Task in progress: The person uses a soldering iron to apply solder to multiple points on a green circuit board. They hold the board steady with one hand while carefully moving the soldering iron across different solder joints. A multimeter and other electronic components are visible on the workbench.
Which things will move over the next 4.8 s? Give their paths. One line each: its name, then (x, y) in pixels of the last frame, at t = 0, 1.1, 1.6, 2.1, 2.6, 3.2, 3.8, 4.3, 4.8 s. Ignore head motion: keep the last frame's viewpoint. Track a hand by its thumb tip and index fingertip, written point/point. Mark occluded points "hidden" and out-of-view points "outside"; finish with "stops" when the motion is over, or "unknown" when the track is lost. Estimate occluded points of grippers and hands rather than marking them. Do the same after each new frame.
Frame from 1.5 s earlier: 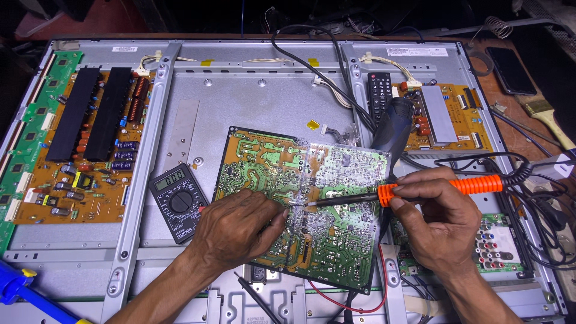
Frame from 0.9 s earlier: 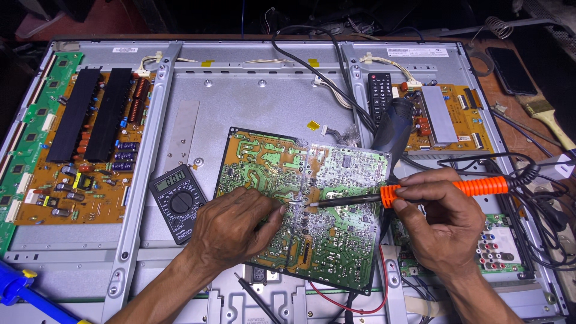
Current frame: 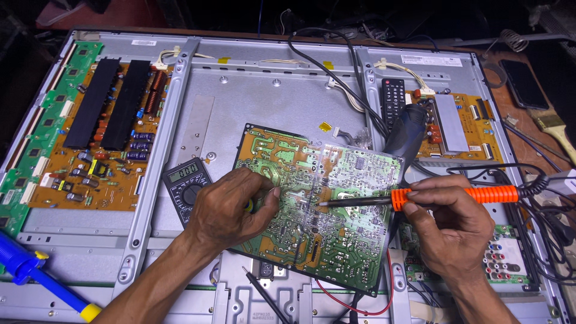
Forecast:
orange-handled soldering iron: (415, 198) (416, 201) (425, 201) (412, 203) (408, 204) stops
small yellow and blue solder wire spool: (249, 206) (239, 198) (245, 202) hidden hidden hidden hidden hidden hidden
left hand: (274, 188)/(268, 193) (262, 185)/(257, 192) (272, 184)/(261, 197) (286, 198)/(275, 206) (288, 202)/(275, 211) stops
right hand: (411, 201)/(416, 197) (413, 203)/(418, 201) (421, 205)/(427, 201) (406, 209)/(411, 204) (400, 211)/(405, 205) stops

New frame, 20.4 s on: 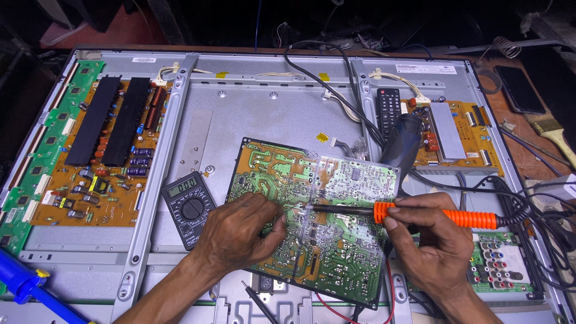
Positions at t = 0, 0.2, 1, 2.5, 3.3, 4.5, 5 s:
orange-handled soldering iron: (396, 213) (396, 215) (396, 216) (406, 224) (390, 213) (401, 229) (404, 232)
left hand: (279, 216)/(275, 220) (280, 216)/(278, 220) (281, 216)/(277, 220) (286, 226)/(281, 227) (273, 218)/(270, 221) (279, 224)/(276, 228) (277, 224)/(274, 228)
right hand: (389, 218)/(395, 213) (388, 219)/(394, 215) (390, 221)/(394, 216) (401, 223)/(399, 225) (378, 217)/(382, 213) (390, 236)/(395, 229) (394, 236)/(399, 233)

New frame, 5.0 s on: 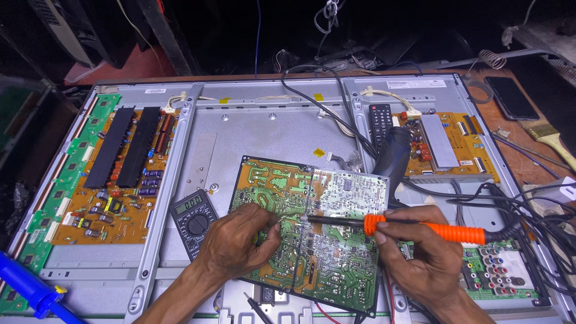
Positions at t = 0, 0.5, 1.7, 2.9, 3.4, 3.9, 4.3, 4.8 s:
orange-handled soldering iron: (388, 227) (387, 225) (386, 206) (343, 236) (341, 235) (342, 233) stops
left hand: (274, 226)/(271, 229) (275, 228)/(276, 231) (235, 203)/(237, 201) (234, 245)/(245, 240) (233, 245)/(245, 237) stops
right hand: (380, 231)/(384, 227) (378, 229)/(383, 224) (374, 221)/(392, 197) (332, 244)/(340, 234) (330, 243)/(336, 233) (331, 240)/(337, 230) (333, 238)/(339, 228) (334, 239)/(341, 225)

